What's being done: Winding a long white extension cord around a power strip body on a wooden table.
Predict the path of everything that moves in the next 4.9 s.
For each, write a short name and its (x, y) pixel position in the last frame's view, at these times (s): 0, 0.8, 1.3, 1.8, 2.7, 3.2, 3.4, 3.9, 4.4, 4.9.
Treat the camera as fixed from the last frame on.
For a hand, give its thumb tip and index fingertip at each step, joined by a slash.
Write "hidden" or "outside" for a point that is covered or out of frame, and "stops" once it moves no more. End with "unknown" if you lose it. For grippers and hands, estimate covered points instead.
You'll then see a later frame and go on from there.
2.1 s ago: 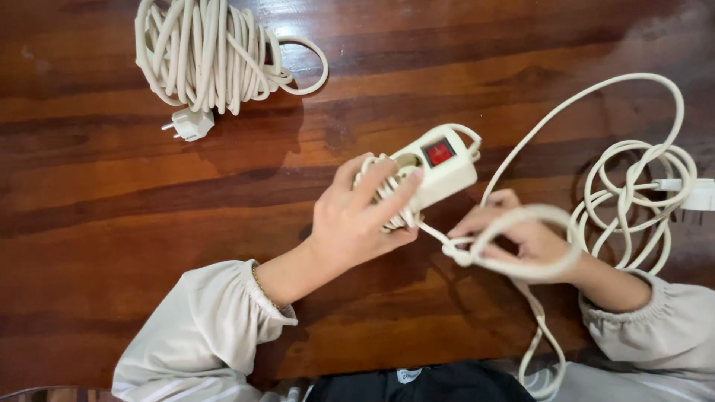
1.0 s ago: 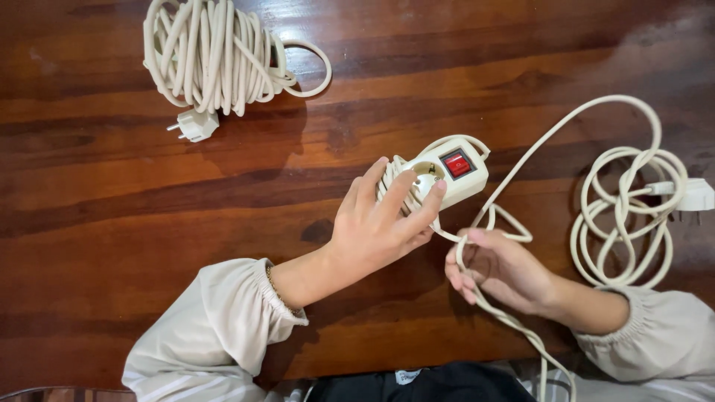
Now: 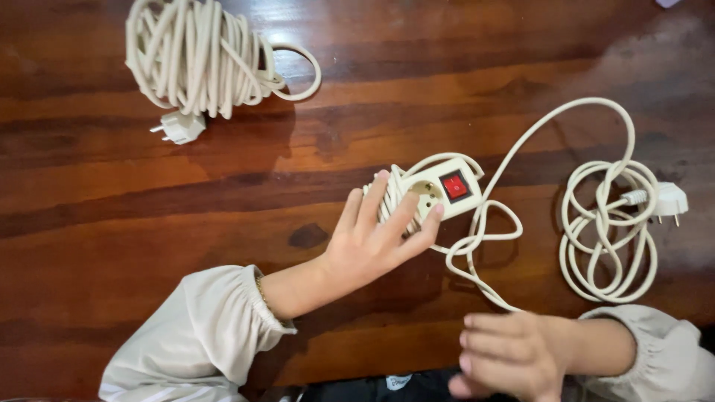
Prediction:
white power strip with red switch: (427, 199) (428, 196) (427, 198) (425, 195) (420, 192) (422, 194) (416, 190) stops
long white cord with plug: (575, 223) (575, 223) (575, 223) (587, 227) (566, 235) (567, 236) (570, 236) (570, 232) (579, 226) (577, 221)
left hand: (412, 217)/(438, 204) (400, 208)/(441, 200) (402, 210)/(440, 201) (404, 212)/(438, 201) (412, 212)/(435, 199) (412, 221)/(435, 204) (403, 225)/(429, 200) (401, 230)/(424, 195) stops
right hand: (455, 367)/(472, 387) (484, 388)/(478, 392) (487, 386)/(474, 388) (437, 291)/(444, 269) (506, 231)/(488, 209) (495, 212)/(488, 199) (505, 241)/(490, 212) (522, 275)/(516, 250) (507, 196)/(531, 201) (495, 238)/(501, 211)

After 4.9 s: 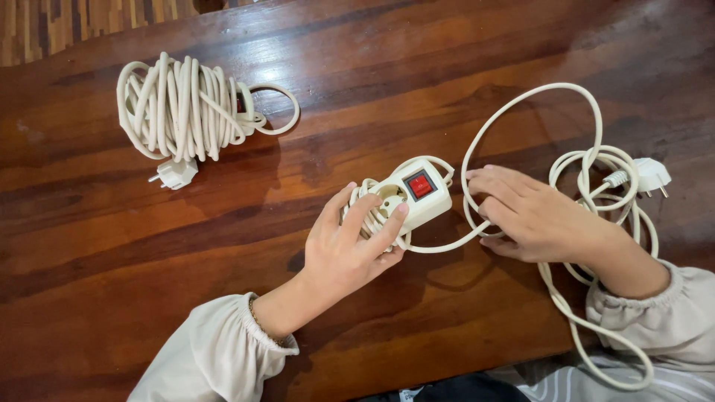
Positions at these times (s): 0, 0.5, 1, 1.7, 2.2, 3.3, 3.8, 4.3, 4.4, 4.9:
long white cord with plug: (564, 212) (564, 212) (565, 214) (557, 211) (554, 209) (555, 209) (556, 210) (552, 210) (552, 211) (542, 213)
right hand: (487, 238)/(486, 211) (508, 223)/(499, 209) (494, 228)/(470, 192) (479, 211)/(472, 180) (485, 197)/(481, 157) (459, 220)/(495, 191) (461, 210)/(475, 179) (488, 207)/(467, 188) (479, 209)/(471, 190) (512, 244)/(467, 212)

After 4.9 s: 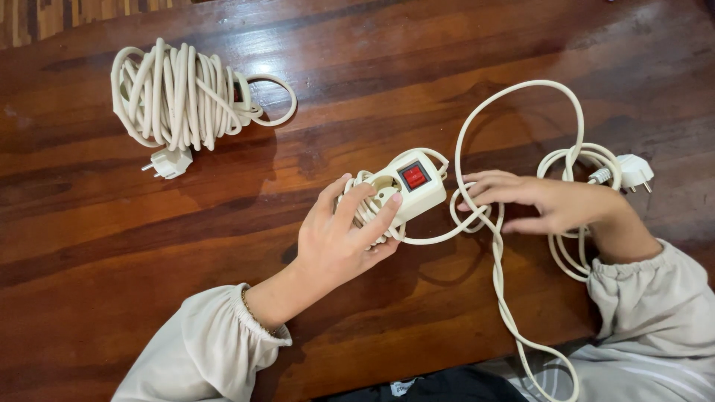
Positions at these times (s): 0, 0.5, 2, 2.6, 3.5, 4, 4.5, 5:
white power strip with red switch: (390, 194) (392, 194) (393, 195) (391, 194) (392, 197) (395, 202) (406, 234) (401, 226)
long white cord with plug: (536, 210) (540, 212) (533, 193) (534, 193) (543, 197) (540, 215) (552, 208) (550, 207)
left hand: (387, 231)/(401, 199) (387, 231)/(403, 200) (392, 231)/(403, 202) (393, 229)/(401, 195) (390, 232)/(404, 203) (389, 232)/(405, 208) (390, 270)/(413, 244) (396, 267)/(417, 273)
right hand: (506, 240)/(463, 207) (518, 253)/(494, 226) (514, 175)/(544, 161) (540, 139)/(572, 174) (525, 167)/(593, 101) (527, 168)/(492, 228) (496, 201)/(482, 199) (493, 179)/(488, 171)

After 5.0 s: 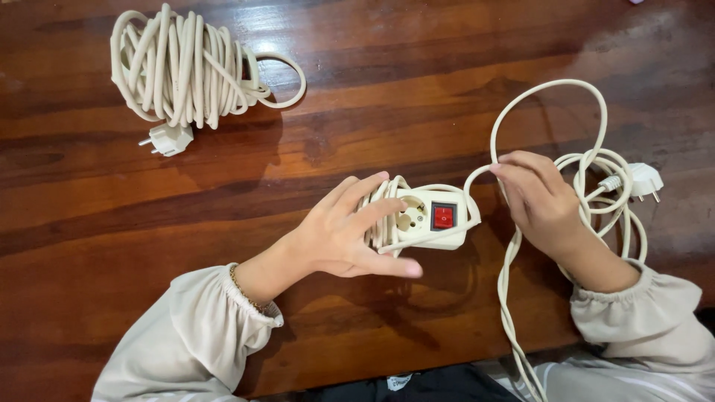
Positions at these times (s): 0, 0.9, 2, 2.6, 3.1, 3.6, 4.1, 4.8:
white power strip with red switch: (410, 217) (394, 203) (397, 190) (401, 195) (402, 193) (402, 200) (405, 200) (394, 189)
long white cord with plug: (561, 207) (560, 204) (547, 221) (546, 223) (548, 219) (545, 224) (544, 233) (544, 236)
left hand: (401, 259)/(426, 265) (387, 248)/(373, 198) (403, 230)/(383, 195) (402, 229)/(383, 199) (399, 224)/(388, 197) (403, 230)/(393, 204) (419, 244)/(389, 200) (401, 226)/(375, 181)
right hand: (504, 175)/(501, 167) (486, 207)/(463, 183) (449, 309)/(407, 243) (450, 316)/(404, 243) (452, 299)/(408, 237) (432, 299)/(419, 290) (419, 291)/(398, 276) (467, 287)/(443, 263)

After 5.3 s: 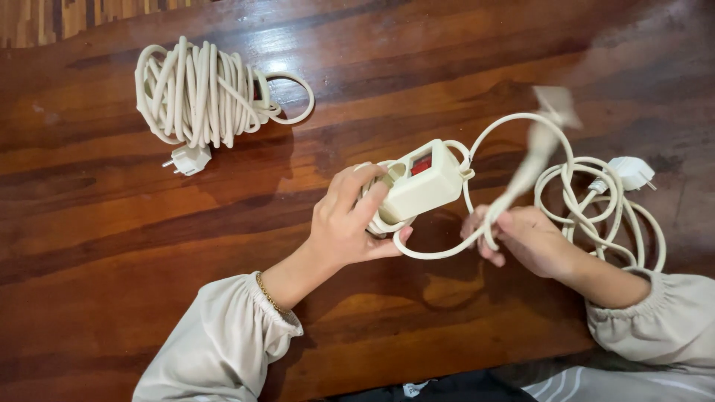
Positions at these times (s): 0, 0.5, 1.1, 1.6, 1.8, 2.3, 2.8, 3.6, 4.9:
white power strip with red switch: (407, 190) (403, 195) (408, 203) (419, 218) stops
long white cord with plug: (553, 201) (551, 192) (559, 192) (561, 194) (562, 192) (566, 190) (560, 190) (569, 186) (565, 179)
left hand: (411, 223)/(388, 181) (406, 226)/(388, 197) (408, 233)/(401, 208) (410, 234)/(415, 228) stops
right hand: (510, 222)/(478, 239) (477, 233)/(481, 223) (500, 220)/(518, 221) (538, 153)/(531, 159) (516, 164)/(513, 161) (499, 211)/(486, 187) (497, 206)/(491, 192) (482, 186)/(514, 156) (503, 171)/(533, 164)

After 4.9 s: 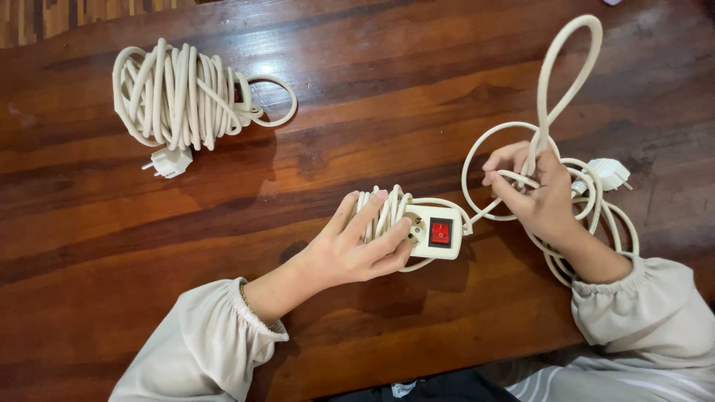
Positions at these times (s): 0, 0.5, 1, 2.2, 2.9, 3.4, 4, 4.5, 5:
white power strip with red switch: (408, 228) (410, 229) (410, 223) (406, 216) (401, 215) (402, 217) (405, 218) (404, 217) (400, 210)
long white cord with plug: (553, 184) (554, 187) (566, 199) (579, 210) (596, 228) (582, 230) (539, 259) (548, 255) (566, 276)
left hand: (400, 240)/(407, 237) (401, 242)/(411, 239) (398, 238)/(405, 234) (395, 232)/(401, 226) (395, 238)/(396, 225) (398, 239)/(398, 226) (394, 226)/(400, 225) (396, 232)/(396, 224) (398, 240)/(392, 215)
right hand: (493, 176)/(522, 169) (504, 184)/(505, 126) (565, 151)/(681, 96) (573, 163)/(627, 148) (601, 175)/(593, 195) (591, 174)/(580, 180) (530, 257)/(528, 259) (569, 211)/(563, 213) (600, 227)/(623, 222)

